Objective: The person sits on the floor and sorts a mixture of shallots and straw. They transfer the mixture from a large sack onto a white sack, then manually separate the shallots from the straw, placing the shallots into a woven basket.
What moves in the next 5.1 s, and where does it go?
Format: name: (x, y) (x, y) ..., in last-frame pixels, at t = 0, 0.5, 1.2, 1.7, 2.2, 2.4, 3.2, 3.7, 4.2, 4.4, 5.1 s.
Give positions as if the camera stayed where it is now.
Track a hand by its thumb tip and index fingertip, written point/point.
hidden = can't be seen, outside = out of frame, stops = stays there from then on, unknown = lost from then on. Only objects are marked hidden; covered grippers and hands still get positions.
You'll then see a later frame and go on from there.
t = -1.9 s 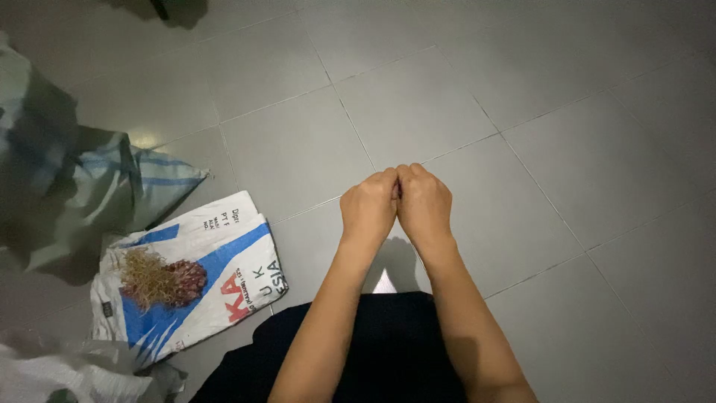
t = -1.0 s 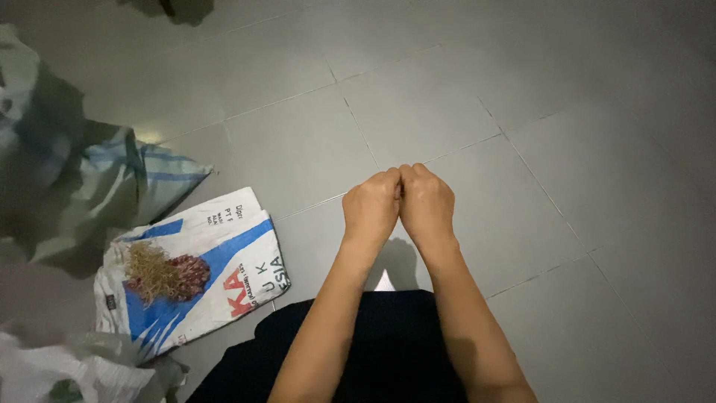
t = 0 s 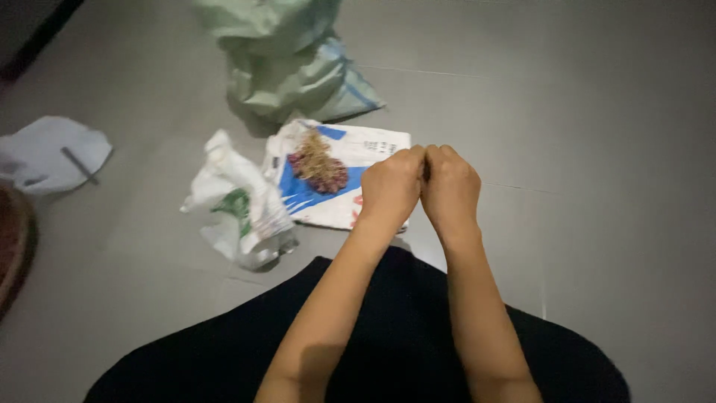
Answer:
small white sack of shallots: (237, 207) (237, 207) (226, 222) (225, 220) (215, 222) (219, 235) (223, 201) (214, 185) (201, 169) stops
bunch of shallots with dry stalks: (317, 163) (317, 163) (317, 163) (317, 163) (317, 163) (317, 163) (317, 163) (317, 163) (317, 163) (317, 163) (268, 199)
left hand: (415, 164)/(419, 164) (274, 171)/(241, 161) (206, 220)/(205, 203) (165, 235)/(170, 215) (176, 227)/(188, 227) (161, 229)/(178, 225) (182, 201)/(174, 174) (210, 197)/(157, 183) (289, 198)/(281, 181) (301, 205)/(289, 185) (286, 228)/(257, 192)
right hand: (425, 166)/(427, 167) (292, 202)/(296, 171) (253, 221)/(250, 202) (283, 200)/(278, 193) (246, 228)/(248, 206) (260, 239)/(267, 239) (277, 188)/(268, 189) (260, 204)/(257, 220) (317, 190)/(338, 139) (317, 205)/(332, 145) (260, 195)/(269, 184)

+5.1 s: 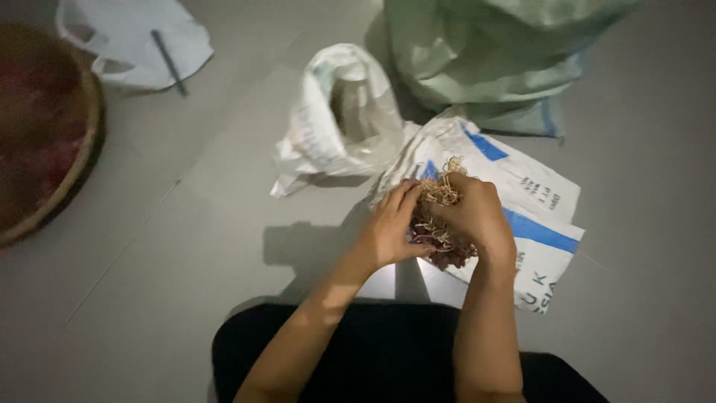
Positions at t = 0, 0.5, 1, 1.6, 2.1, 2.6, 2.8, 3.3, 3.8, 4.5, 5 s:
bunch of shallots with dry stalks: (442, 222) (267, 216) (277, 178) stops
large white sack with blue and red logo: (492, 207) (492, 207) (492, 207) (501, 225) (554, 242) (650, 293) (634, 296) (573, 258) (549, 263) (533, 267) (555, 276)
left hand: (430, 250)/(416, 186) (289, 241)/(247, 206) (341, 220)/(337, 207) (431, 235)/(421, 217) (504, 288)/(496, 260) (569, 330)/(576, 331) (563, 339)/(559, 338) (474, 241)/(469, 226) (532, 297)/(523, 232) (474, 316)/(503, 283) (460, 319)/(504, 282)
right hand: (430, 205)/(444, 193) (272, 216)/(275, 194) (342, 221)/(349, 218) (440, 200)/(454, 187) (555, 241)/(559, 227) outside (645, 372)/(684, 332) (511, 298)/(538, 295) (543, 315)/(540, 308) (549, 272)/(579, 267) (669, 328)/(686, 312)

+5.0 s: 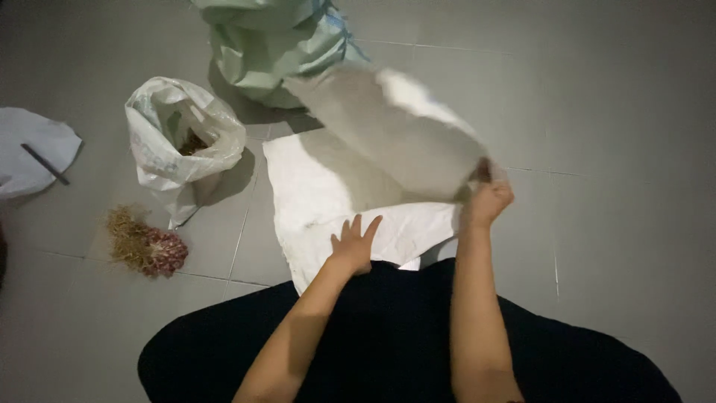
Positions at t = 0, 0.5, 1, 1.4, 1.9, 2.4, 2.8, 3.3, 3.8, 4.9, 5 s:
large white sack with blue and red logo: (375, 185) (409, 175) (380, 183) (392, 186) (378, 211) stops
large green sack with blue stripes: (277, 47) (277, 47) (277, 47) (277, 47) (277, 47) (277, 47) (301, 35) (301, 88) (298, 83) (292, 100) (282, 98)
left hand: (362, 266)/(377, 217) (332, 250)/(340, 228) (302, 251)/(301, 240) (306, 275)/(299, 232) (319, 230)/(306, 188) (303, 235)/(300, 191) (302, 93)/(259, 72) (267, 149)/(251, 136) (242, 149)/(218, 130) (256, 157)/(212, 149) (266, 160)/(215, 149)
right hand: (483, 174)/(485, 157) (513, 211)/(503, 214) (446, 192)/(476, 173) (350, 213)/(361, 188) (343, 196)/(348, 176) (296, 49)/outside (323, 122)/(319, 122) (335, 197)/(332, 194) (261, 90)/(293, 26) (359, 8)/outside outside

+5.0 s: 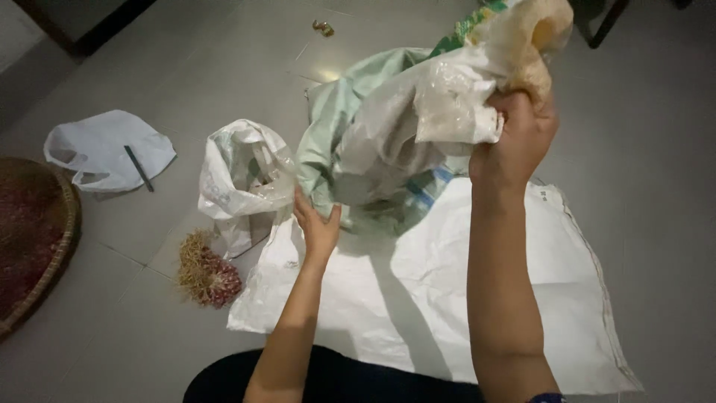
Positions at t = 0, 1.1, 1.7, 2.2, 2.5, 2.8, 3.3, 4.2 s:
large green sack with blue stripes: (364, 151) (385, 117) stops
small sack with green logo and tan band: (453, 95) (550, 129) (538, 146) (524, 154) (523, 151) (535, 142) (519, 148) (533, 160)
folded white sack with red lettering: (382, 144) (382, 144) (382, 144) (382, 144) (382, 144) (382, 144) (382, 144) (366, 150)
left hand: (338, 207)/(296, 187) (484, 188)/(477, 163) (480, 168)/(483, 161) (473, 162)/(471, 165) (465, 148)/(466, 144) (493, 151)/(465, 125) (487, 193)/(496, 174) (338, 163)/(327, 140)
right hand: (499, 99)/(509, 68) (544, 158)/(546, 154) (534, 182)/(571, 178) (564, 181)/(562, 181) (565, 185)/(564, 177) (580, 178)/(589, 168) (522, 179)/(519, 158) (382, 154)/(385, 117)

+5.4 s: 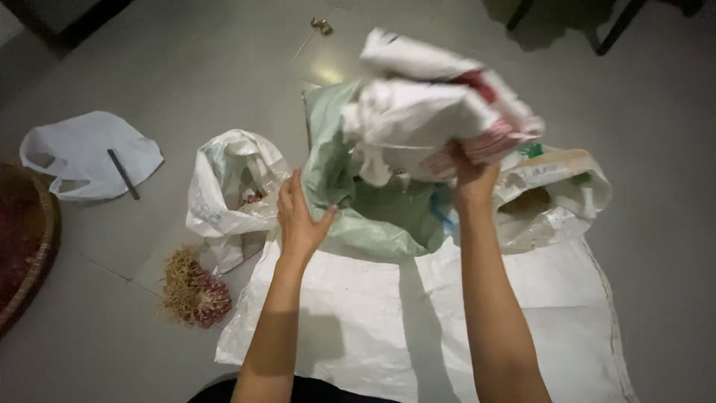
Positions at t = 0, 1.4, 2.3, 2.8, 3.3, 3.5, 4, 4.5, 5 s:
large green sack with blue stripes: (375, 185) (399, 156) (399, 156) (399, 156) (399, 156) (395, 161) (392, 162) (385, 152) (385, 152)
folded white sack with red lettering: (442, 110) outside (631, 342) stops
folded plain white sack: hidden (394, 147) (394, 147) (394, 147) (381, 151) (385, 145) (386, 149) (391, 194) (419, 242)
left hand: (336, 209)/(295, 167) (707, 363)/(712, 315) (463, 247)/(448, 210) (353, 205)/(351, 192) (364, 198)/(364, 189) (368, 219)/(361, 206) (347, 216)/(331, 193) (274, 228)/(283, 222) (367, 258)/(365, 229)
right hand: (453, 146)/(472, 126) outside (485, 240)/(485, 222) (378, 183)/(380, 181) (368, 166)/(366, 180) (370, 157)/(372, 162) (401, 164)/(400, 161) (441, 185)/(430, 170) (498, 261)/(494, 215)

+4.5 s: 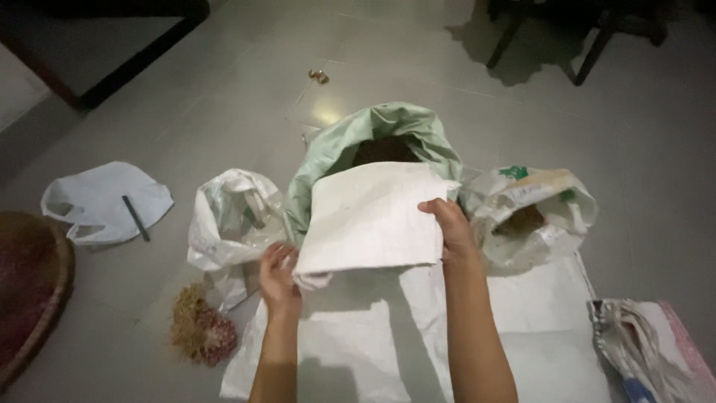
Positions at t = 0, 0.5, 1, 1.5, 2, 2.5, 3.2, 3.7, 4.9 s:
large green sack with blue stripes: (375, 151) (375, 151) (375, 151) (375, 151) (375, 151) (375, 151) (375, 151) (358, 171) (370, 157)
folded plain white sack: (371, 218) (402, 261) (480, 260) (715, 311) (695, 358) (685, 357) (685, 357) (685, 357) hidden
left hand: (274, 255)/(283, 250) (357, 279)/(356, 252) (406, 261)/(419, 246) (604, 300)/(599, 280) (646, 358)/(593, 309) (544, 320)/(523, 293) (346, 247)/(339, 230) (372, 229)/(338, 201) (350, 229)/(347, 206)
right hand: (423, 207)/(414, 193) (484, 276)/(479, 231) (542, 284)/(550, 239) outside (706, 392)/outside (617, 338)/(598, 323) (370, 268)/(367, 245) (376, 266)/(382, 234) (391, 216)/(398, 182)

